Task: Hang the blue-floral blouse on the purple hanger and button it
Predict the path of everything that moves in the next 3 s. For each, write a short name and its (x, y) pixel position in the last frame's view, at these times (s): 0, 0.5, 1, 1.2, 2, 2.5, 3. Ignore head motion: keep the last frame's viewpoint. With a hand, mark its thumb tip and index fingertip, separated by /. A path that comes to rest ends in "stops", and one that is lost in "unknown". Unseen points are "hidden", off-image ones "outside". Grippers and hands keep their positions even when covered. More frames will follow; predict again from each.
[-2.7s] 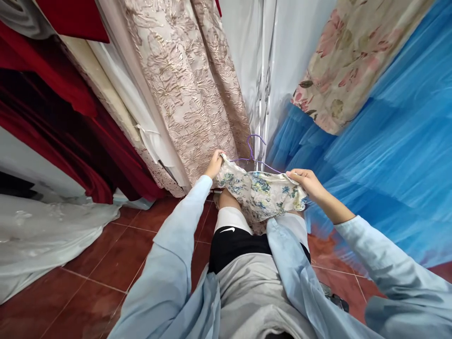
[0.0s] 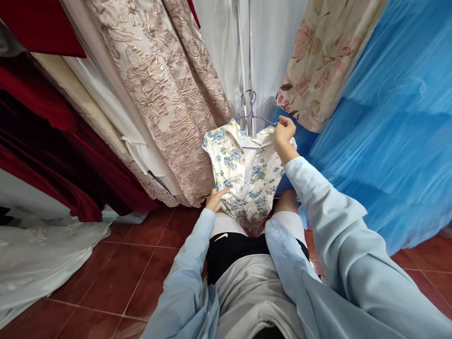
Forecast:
blue-floral white blouse: (246, 175) (245, 169) (247, 165) (248, 166) (247, 164) (251, 158) (252, 157)
left hand: (230, 190)/(225, 186) (235, 190)/(233, 190) (234, 191)/(233, 191) (235, 191)/(234, 190) (233, 195)/(228, 189) (253, 215)/(253, 214) (255, 217)/(254, 219)
right hand: (276, 127)/(276, 116) (258, 186)/(261, 186) (247, 203)/(248, 205) (245, 206)/(247, 204) (251, 208)/(252, 212) (252, 213)/(255, 217) (253, 202)/(254, 209)

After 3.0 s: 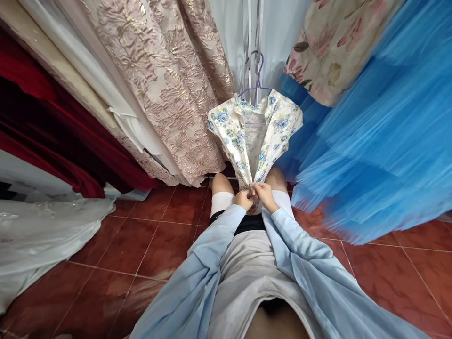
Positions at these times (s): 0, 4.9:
blue-floral white blouse: (254, 136) (253, 121)
right hand: (252, 183)/(253, 189) (255, 104)/(255, 113)

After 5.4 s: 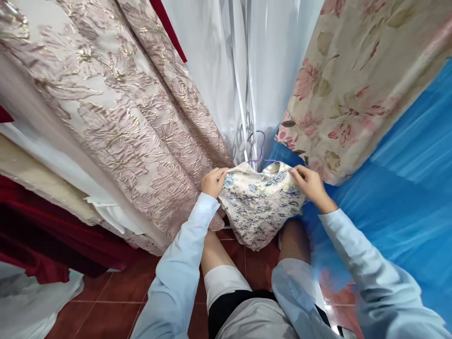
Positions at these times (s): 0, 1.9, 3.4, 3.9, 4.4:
blue-floral white blouse: (259, 200) (250, 190) (280, 186) (303, 220) (286, 221)
purple wire hanger: (261, 161) (261, 161) (261, 161) (260, 154) (261, 151)
left hand: (226, 172)/(230, 171) (193, 153)/(197, 157) (259, 202)/(256, 193) (237, 167)/(236, 162) (266, 235)/(264, 237)
right hand: (291, 171)/(291, 178) (252, 217)/(258, 228) (272, 217)/(272, 209) (322, 212)/(319, 211) (297, 201)/(304, 209)

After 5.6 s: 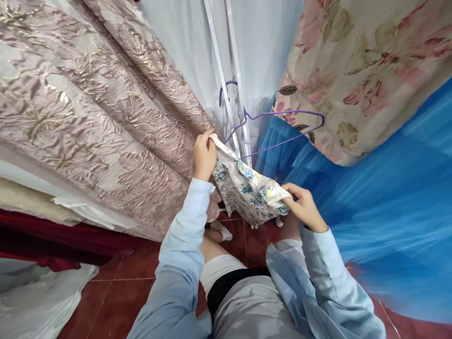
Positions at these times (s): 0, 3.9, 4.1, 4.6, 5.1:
blue-floral white blouse: (249, 191) (260, 181) (262, 181) (257, 176) (246, 171)
left hand: (213, 137)/(217, 131) (264, 213)/(258, 208) (267, 212)/(266, 211) (257, 218)/(257, 221) (255, 235)/(254, 239)
right hand: (281, 197)/(277, 197) (294, 206)/(291, 210) (297, 210)/(293, 213) (298, 200)/(303, 195) (251, 231)/(255, 236)

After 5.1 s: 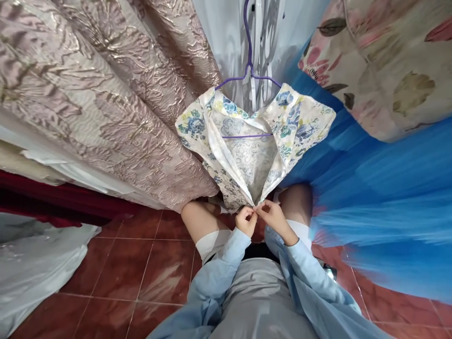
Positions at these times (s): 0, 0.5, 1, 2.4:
left hand: (256, 211)/(255, 215) (258, 220)/(257, 213) (256, 216)/(256, 220) (259, 119)/(248, 124)
right hand: (253, 208)/(256, 212) (258, 212)/(259, 219) (255, 212)/(258, 222) (253, 114)/(255, 131)

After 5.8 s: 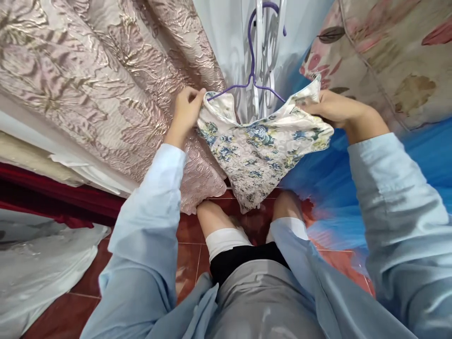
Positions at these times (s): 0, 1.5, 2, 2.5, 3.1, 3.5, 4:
blue-floral white blouse: (258, 146) hidden (250, 164) (257, 154) (262, 143) (263, 143) (264, 140)
purple wire hanger: (251, 94) hidden (282, 95) stops
right hand: (291, 109)/(287, 113) (279, 236)/(271, 237) (278, 210)/(278, 203) (265, 200)/(277, 196) (263, 199)/(263, 204) (262, 202)/(264, 205) (263, 209)/(266, 214)

